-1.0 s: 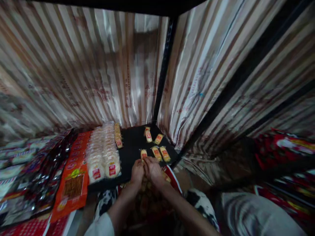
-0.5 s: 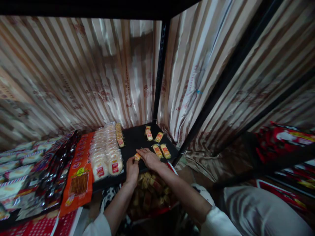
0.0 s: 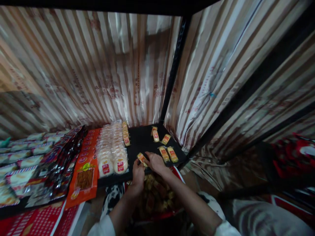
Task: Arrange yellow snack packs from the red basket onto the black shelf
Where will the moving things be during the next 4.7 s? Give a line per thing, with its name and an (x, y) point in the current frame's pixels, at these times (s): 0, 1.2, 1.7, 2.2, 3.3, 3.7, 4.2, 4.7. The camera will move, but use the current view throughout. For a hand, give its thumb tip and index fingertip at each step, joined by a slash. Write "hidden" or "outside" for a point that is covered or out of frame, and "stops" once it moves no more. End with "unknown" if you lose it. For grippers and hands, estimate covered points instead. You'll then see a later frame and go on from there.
yellow snack pack: (143, 159) (128, 142) (127, 142) (127, 144) (127, 144) hidden hidden hidden
yellow snack pack: (156, 136) (156, 136) (156, 136) (155, 134) (134, 147) (130, 147) stops
right hand: (144, 160)/(145, 155) (130, 148)/(127, 143) (130, 146)/(129, 140) (154, 136)/(158, 130) (135, 151)/(136, 144) (130, 149)/(131, 143) (130, 149)/(130, 144) (143, 151)/(141, 147)

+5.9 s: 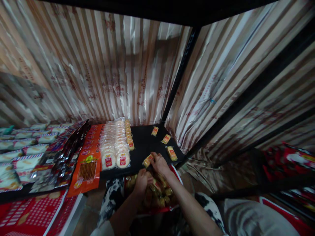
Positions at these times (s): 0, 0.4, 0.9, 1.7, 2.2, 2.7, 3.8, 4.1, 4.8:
yellow snack pack: (148, 161) (145, 160) (138, 153) (132, 146) (132, 147) (132, 147) (132, 147) (132, 147) hidden
yellow snack pack: (172, 153) (172, 153) (172, 153) (172, 153) (172, 153) (172, 150) (141, 159) (139, 154) (133, 150)
left hand: (150, 173)/(147, 170) (144, 166)/(141, 163) (140, 161)/(140, 156) (136, 154)/(134, 150) (134, 154)/(133, 150) (142, 159)/(141, 156) (139, 162)/(138, 161) (139, 163)/(137, 161) (137, 160)/(135, 155)
right hand: (152, 158)/(151, 153) (149, 160)/(145, 156) (141, 157)/(139, 153) (134, 150)/(134, 144) (134, 151)/(133, 143) (169, 150)/(170, 146) (143, 162)/(143, 156) (140, 157)/(141, 151) (136, 153)/(134, 145)

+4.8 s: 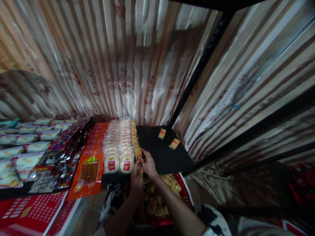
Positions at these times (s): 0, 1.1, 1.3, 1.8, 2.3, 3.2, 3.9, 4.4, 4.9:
yellow snack pack: (162, 134) (162, 134) (162, 134) (162, 134) (163, 133) (156, 137) (141, 124) stops
left hand: (142, 166)/(140, 159) (132, 178)/(136, 168) (130, 177)/(133, 166) (135, 177)/(140, 170) (152, 172)/(158, 166) (155, 150)/(158, 147) (145, 128)/(145, 126) unknown
right hand: (141, 158)/(140, 149) (141, 158)/(140, 152) (141, 159)/(139, 152) (143, 157)/(142, 151) (164, 140)/(160, 132) (156, 140)/(158, 136) (142, 127)/(142, 127) (139, 127)/(140, 125) (149, 129)/(148, 127)

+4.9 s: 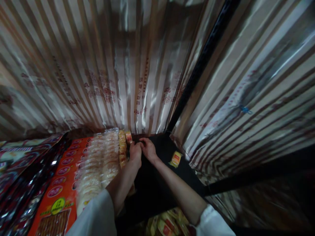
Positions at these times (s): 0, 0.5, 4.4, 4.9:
yellow snack pack: (176, 159) (172, 168) (129, 144) (129, 144)
yellow snack pack: hidden hidden (138, 222) outside
left hand: (139, 144)/(138, 141) (161, 171)/(160, 166) outside/(141, 226) outside/(133, 226)
right hand: (142, 143)/(140, 140) (178, 165)/(172, 162) (146, 226)/(141, 221) outside

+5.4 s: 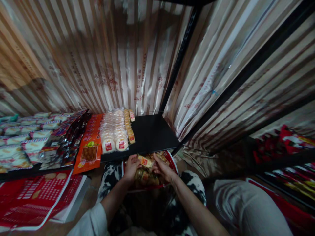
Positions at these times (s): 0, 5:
left hand: (140, 160)/(137, 156) (141, 170)/(143, 160)
right hand: (153, 154)/(151, 163) (155, 165)/(153, 165)

